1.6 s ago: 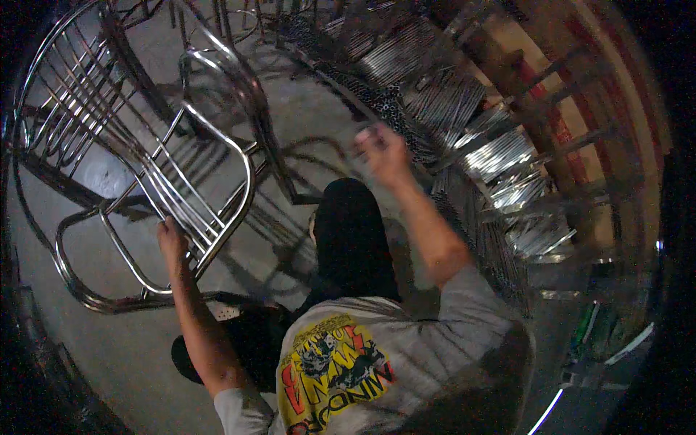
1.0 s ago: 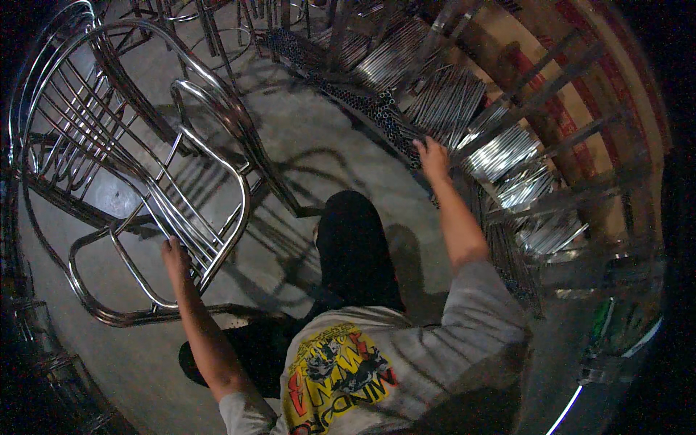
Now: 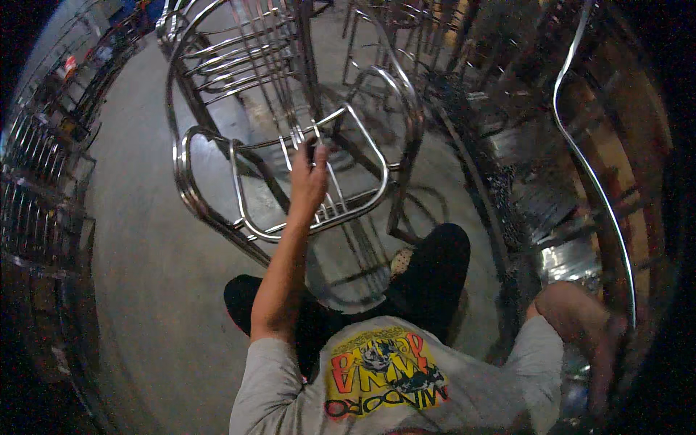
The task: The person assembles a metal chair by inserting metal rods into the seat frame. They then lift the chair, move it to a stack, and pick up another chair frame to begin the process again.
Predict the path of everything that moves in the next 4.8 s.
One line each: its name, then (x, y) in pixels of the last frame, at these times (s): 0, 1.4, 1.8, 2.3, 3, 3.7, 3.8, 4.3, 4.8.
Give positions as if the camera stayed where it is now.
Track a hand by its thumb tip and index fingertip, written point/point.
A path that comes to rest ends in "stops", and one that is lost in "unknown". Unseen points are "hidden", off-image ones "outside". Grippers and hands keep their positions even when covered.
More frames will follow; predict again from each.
bent chrome rod: (558, 109) (325, 122) (324, 116) (322, 120) (315, 116) (316, 121) (316, 122) (314, 123) (308, 123)
left hand: (323, 147)/(317, 141) (338, 169)/(331, 153) (337, 165)/(330, 150) (335, 166)/(325, 146) (332, 164)/(323, 149) (331, 162)/(322, 153) (331, 162)/(321, 152) (329, 163)/(322, 154) (324, 169)/(321, 147)
right hand: (601, 349)/(599, 326) (379, 187)/(382, 190) (377, 179)/(375, 180) (363, 180)/(361, 185) (351, 171)/(353, 170) (337, 159)/(342, 164) (337, 158)/(342, 162) (337, 165)/(342, 169) (465, 164)/(472, 163)

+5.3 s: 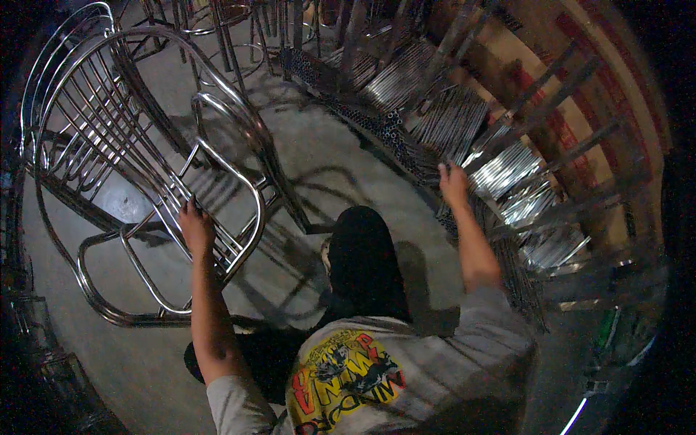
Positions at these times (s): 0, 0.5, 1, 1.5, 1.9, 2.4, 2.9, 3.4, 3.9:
bent chrome rod: hidden (466, 134) (90, 281) (131, 253) (123, 229) (131, 254) (146, 223) stops
left hand: (201, 214)/(191, 199) (201, 189)/(190, 177) (114, 181)/(134, 158) (145, 219)/(153, 218) (135, 197)/(145, 196) (150, 244)/(168, 244) (184, 234)/(193, 240) (174, 238)/(181, 242) (175, 232)/(180, 237)
right hand: (442, 166)/(449, 162) (557, 277)/(550, 258) (500, 348)/(479, 355) (242, 297)/(232, 292) (221, 283)/(210, 272) (209, 275)/(204, 260) (201, 272)/(197, 260) (217, 265)/(215, 271) (223, 269)/(220, 271)

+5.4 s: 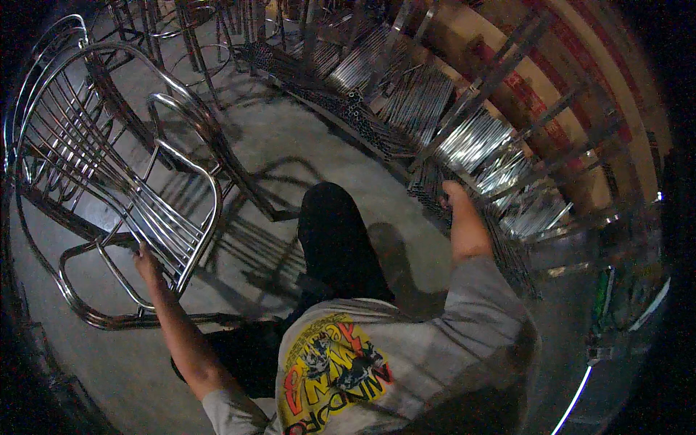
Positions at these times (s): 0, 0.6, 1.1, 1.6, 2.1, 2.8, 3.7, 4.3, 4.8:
bent chrome rod: hidden (528, 68) (128, 28) (127, 170) (145, 173) stops
left hand: (142, 242)/(147, 249) (118, 227)/(100, 218) unknown
right hand: (443, 185)/(441, 188) (484, 147)/(491, 144) (519, 38)/(539, 27) (243, 248)/(235, 219) (226, 209)/(224, 202) (210, 194)/(211, 191) (183, 200)/(192, 191) (339, 153)/(343, 150) (456, 207)/(463, 209)

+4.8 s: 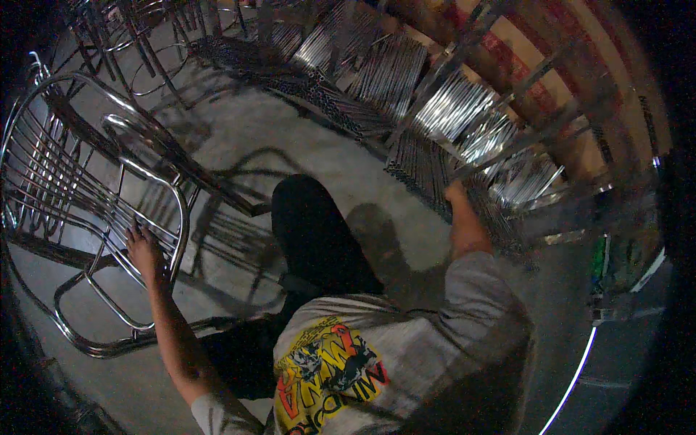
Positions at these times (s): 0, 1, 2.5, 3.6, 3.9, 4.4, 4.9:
bent chrome rod: hidden hidden (93, 278) (89, 269) (99, 260) (97, 262) (100, 252)
left hand: (146, 231)/(136, 222) (154, 208)/(119, 190) (108, 253)/(105, 253) (135, 252)/(150, 258) (126, 264)/(139, 265) (127, 265)/(128, 262) (128, 260)/(129, 260)
right hand: (443, 182)/(450, 183) (390, 162)/(390, 141) (157, 281)/(164, 287) (146, 268)/(153, 271) (180, 265)/(189, 272) (172, 274)/(173, 280) (173, 273)/(174, 277)

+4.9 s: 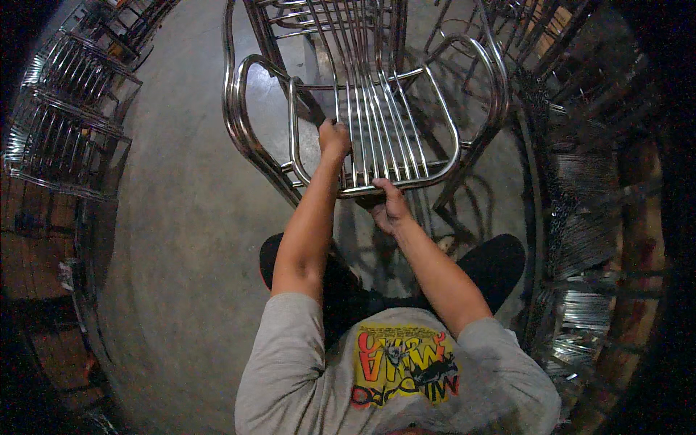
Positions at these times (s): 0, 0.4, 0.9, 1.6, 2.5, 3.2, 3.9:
bent chrome rod: hidden hidden hidden hidden hidden (404, 11) (421, 69)
left hand: (340, 121)/(336, 121) (337, 125)/(332, 129) (321, 128)/(317, 127) (311, 112)/(309, 119) (407, 122)/(382, 87) (418, 106)/(302, 52) (434, 154)/(423, 149)
right hand: (375, 179)/(368, 181) (375, 181)/(370, 182) (482, 228)/(477, 216) (518, 385)/(517, 388) (593, 371)/(604, 372) unknown

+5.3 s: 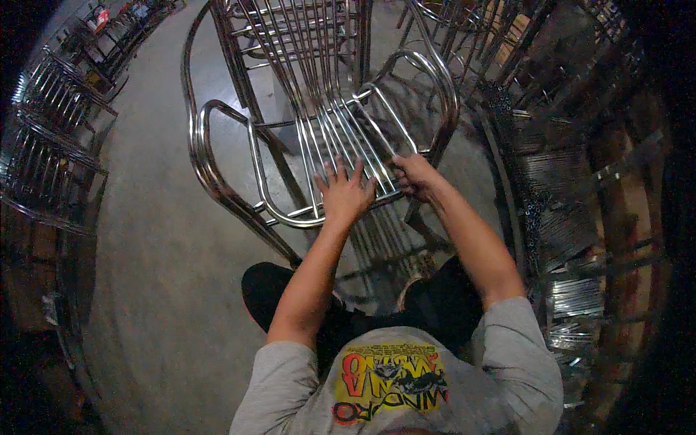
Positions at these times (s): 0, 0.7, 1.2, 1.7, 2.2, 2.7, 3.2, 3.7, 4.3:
bent chrome rod: hidden hidden hidden hidden hidden hidden hidden (621, 363) (560, 145)
left hand: (373, 180)/(358, 159) (374, 182)/(359, 158) (372, 180)/(356, 159) (371, 181)/(353, 159) (368, 185)/(349, 160) (349, 171)/(335, 151) (344, 169)/(335, 149) (354, 168)/(336, 148) (457, 246)/(427, 246)
right hand: (392, 157)/(392, 166) (376, 151)/(386, 149) (380, 159)/(390, 157) (381, 156)/(393, 156) (379, 173)/(385, 164) (555, 347)/(557, 352) (520, 383)/(520, 385) (539, 387)/(541, 396) (593, 339)/(598, 329)

